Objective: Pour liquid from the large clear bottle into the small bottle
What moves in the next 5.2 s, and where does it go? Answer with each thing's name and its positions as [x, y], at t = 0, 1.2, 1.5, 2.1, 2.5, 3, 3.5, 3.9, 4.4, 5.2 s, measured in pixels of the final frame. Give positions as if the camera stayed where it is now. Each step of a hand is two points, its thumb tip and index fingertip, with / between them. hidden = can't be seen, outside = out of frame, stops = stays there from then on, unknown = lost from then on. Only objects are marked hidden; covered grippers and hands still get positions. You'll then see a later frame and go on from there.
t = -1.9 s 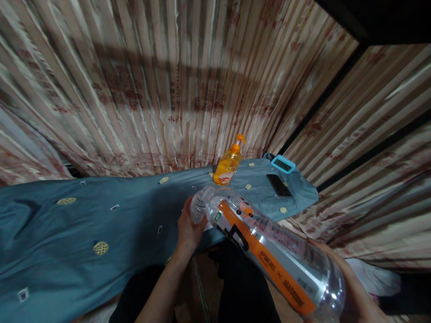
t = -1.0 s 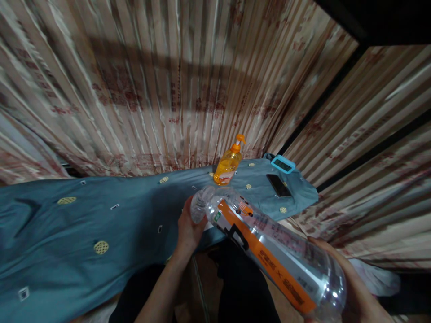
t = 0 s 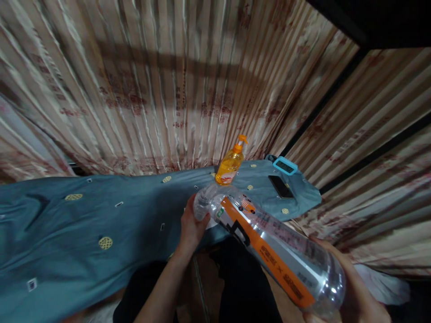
right hand: [307, 296]/[322, 245] [298, 289]/[309, 243] unknown

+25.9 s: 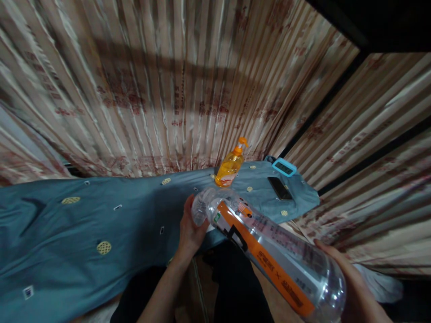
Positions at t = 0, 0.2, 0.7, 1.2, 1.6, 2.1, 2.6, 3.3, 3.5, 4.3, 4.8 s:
right hand: [312, 313]/[327, 254] [310, 311]/[327, 253] [309, 309]/[327, 251] [310, 309]/[327, 251] [311, 311]/[327, 252] [312, 312]/[328, 253] [312, 310]/[328, 250] [313, 310]/[329, 251] [313, 309]/[330, 251] [313, 308]/[329, 249] [314, 306]/[332, 246]

